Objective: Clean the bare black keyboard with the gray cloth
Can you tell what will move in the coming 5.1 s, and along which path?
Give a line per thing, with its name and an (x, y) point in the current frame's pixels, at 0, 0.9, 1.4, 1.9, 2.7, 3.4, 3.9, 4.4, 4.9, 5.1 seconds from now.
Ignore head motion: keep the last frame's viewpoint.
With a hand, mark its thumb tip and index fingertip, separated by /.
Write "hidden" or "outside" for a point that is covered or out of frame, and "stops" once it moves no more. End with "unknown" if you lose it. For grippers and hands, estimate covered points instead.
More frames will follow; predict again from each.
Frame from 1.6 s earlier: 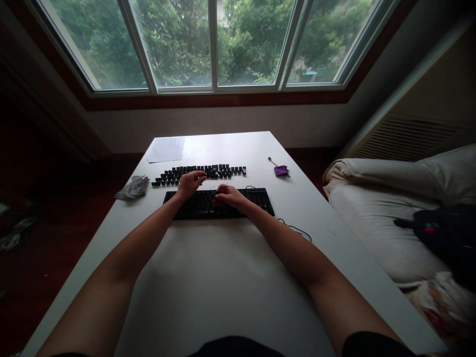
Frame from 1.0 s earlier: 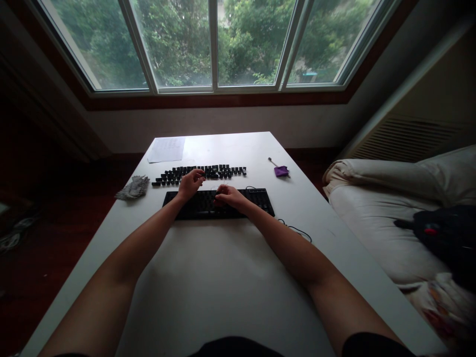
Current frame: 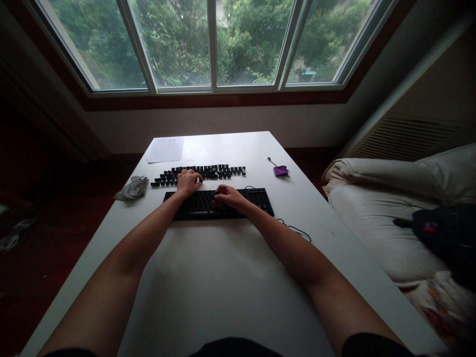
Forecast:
wire keycap puller: (216, 197) (216, 197) (219, 186) (216, 199) (224, 192) (220, 191) (223, 188) stops
black keycap: hidden hidden hidden hidden (217, 202) (211, 197) (199, 188) (202, 177) stops
left hand: (201, 183)/(202, 180) (200, 184)/(201, 180) (204, 193)/(206, 191) (212, 218)/(215, 205) (210, 214)/(211, 202) (208, 201)/(212, 196) (199, 190)/(201, 186) (202, 180)/(205, 175) (205, 181)/(208, 178) (204, 182)/(209, 178)
right hand: (213, 198)/(217, 193) (213, 197)/(218, 193) (217, 189)/(220, 188) (216, 199)/(216, 198) (223, 198)/(226, 195) (215, 199)/(220, 196) (219, 193)/(224, 190) stops

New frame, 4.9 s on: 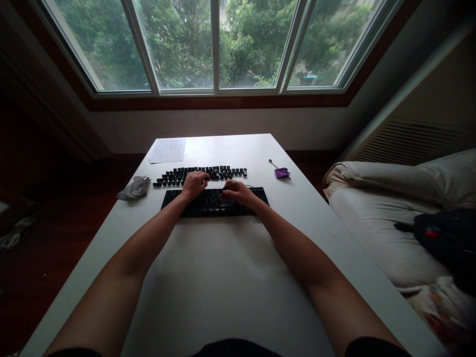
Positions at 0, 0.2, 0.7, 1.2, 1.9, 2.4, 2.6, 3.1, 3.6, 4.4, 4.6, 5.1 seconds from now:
wire keycap puller: (225, 188) (224, 188) (225, 189) (225, 189) (232, 181) (234, 182) (232, 184) (231, 189) (228, 197) (225, 202) (225, 202) (227, 198)
left hand: (207, 182)/(210, 179) (206, 183)/(210, 179) (206, 184)/(211, 181) (206, 183)/(210, 179) (219, 205)/(221, 203) (223, 209)/(222, 204) stops
right hand: (221, 193)/(226, 191) (221, 193)/(226, 191) (220, 195)/(225, 192) (221, 194)/(226, 190) (228, 186)/(231, 182) (234, 180)/(230, 180) (230, 183)/(229, 181) (227, 189)/(230, 189) (228, 195)/(227, 196) (227, 209)/(224, 209) (227, 205)/(224, 206) (229, 202)/(227, 203)

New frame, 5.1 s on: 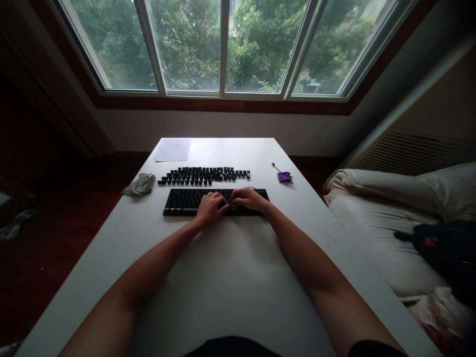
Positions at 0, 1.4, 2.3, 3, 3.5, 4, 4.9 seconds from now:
wire keycap puller: (233, 198) (242, 186) (239, 188) (243, 183) (245, 173) (252, 169) (250, 182)
black keycap: (229, 205) (216, 181) (216, 181) (215, 182) hidden hidden hidden
left hand: (228, 207)/(227, 205) (217, 184)/(216, 182) (217, 184)/(217, 181) (217, 183)/(217, 181) (220, 187)/(222, 185) (236, 215)/(237, 207) (233, 215)/(234, 206)
right hand: (234, 203)/(232, 203) (242, 190)/(241, 191) (239, 193)/(239, 193) (241, 188)/(239, 186) (246, 178)/(244, 176) (250, 176)/(251, 169) (246, 182)/(248, 180)

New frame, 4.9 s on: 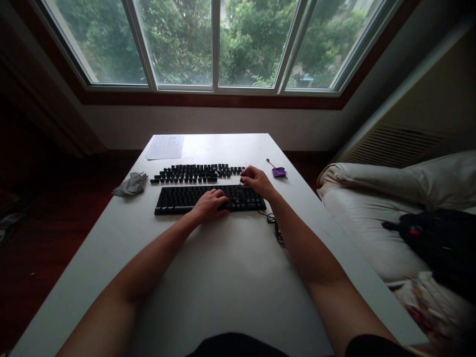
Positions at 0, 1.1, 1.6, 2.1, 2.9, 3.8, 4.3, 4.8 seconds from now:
wire keycap puller: (244, 178) (236, 187) (230, 189) (235, 191) (240, 185) stops
black keycap: hidden hidden hidden hidden (228, 195) (220, 186) (219, 174) (221, 176)
left hand: (227, 212)/(228, 203) (224, 210)/(222, 204) (226, 209)/(221, 204) (226, 209)/(221, 203) (227, 202)/(229, 196) (219, 191)/(221, 187) (219, 180)/(221, 176) (221, 180)/(223, 178)
right hand: (240, 179)/(242, 176) (233, 188)/(234, 188) (229, 192)/(230, 192) (235, 196)/(236, 195) (237, 190)/(238, 189) stops

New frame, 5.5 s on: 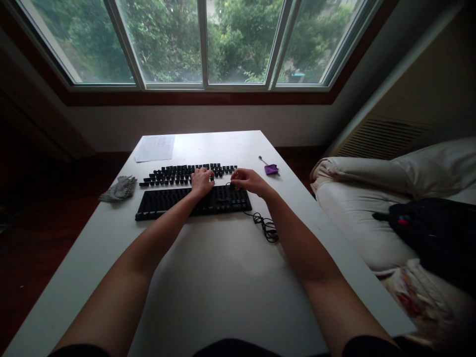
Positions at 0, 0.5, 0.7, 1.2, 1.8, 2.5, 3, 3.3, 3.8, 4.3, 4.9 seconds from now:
wire keycap puller: (233, 180) (234, 184) (232, 185) (245, 191) (242, 191) (246, 188) (245, 188) (245, 188) (246, 187) (247, 185) (242, 191)
black keycap: hidden hidden hidden (237, 198) (232, 196) (215, 177) (216, 176) (216, 177) (216, 177) hidden hidden
left hand: (214, 182)/(215, 178) (227, 201)/(228, 198) (228, 207)/(230, 202) (227, 205)/(229, 201) (227, 201)/(232, 198) (215, 182)/(218, 177) (216, 180)/(220, 177) (217, 180)/(219, 178) (217, 181)/(220, 177) (229, 192)/(231, 191) (235, 204)/(238, 198)
right hand: (231, 183)/(233, 182) (231, 187)/(233, 187) (230, 191)/(231, 192) (243, 194)/(245, 193) (241, 194)/(243, 193) (244, 190)/(246, 191) (244, 191)/(245, 191) (243, 191)/(245, 192) (244, 190)/(246, 191) (246, 186)/(247, 188) (241, 191)/(242, 193)

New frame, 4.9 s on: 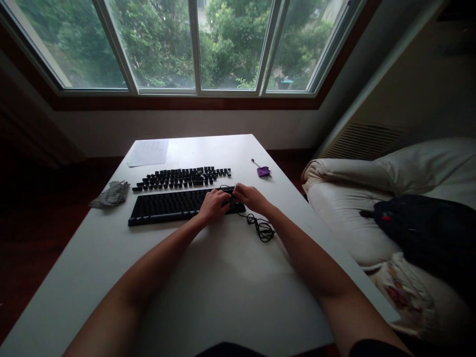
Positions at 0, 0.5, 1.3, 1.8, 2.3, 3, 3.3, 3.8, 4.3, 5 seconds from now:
wire keycap puller: (235, 192) (239, 191) (240, 189) (239, 189) (240, 187) (242, 186) (242, 185) (243, 185) (237, 192) (249, 184)
black keycap: hidden hidden (231, 198) (227, 193) (214, 182) (215, 178) (215, 179) (215, 181) hidden hidden
left hand: (228, 205)/(231, 200) (229, 206)/(231, 201) (229, 204)/(230, 199) (225, 198)/(228, 191) (214, 185)/(217, 181) (216, 183)/(217, 180) (215, 183)/(217, 179) (217, 183)/(218, 181) (228, 201)/(229, 197) (231, 205)/(233, 196)
right hand: (234, 192)/(235, 195) (237, 194)/(239, 195) (239, 191)/(238, 192) (238, 188)/(238, 190) (238, 188)/(239, 191) (240, 186)/(241, 189) (240, 186)/(240, 189) (243, 182)/(244, 188) (236, 193)/(237, 196) (247, 186)/(246, 189)

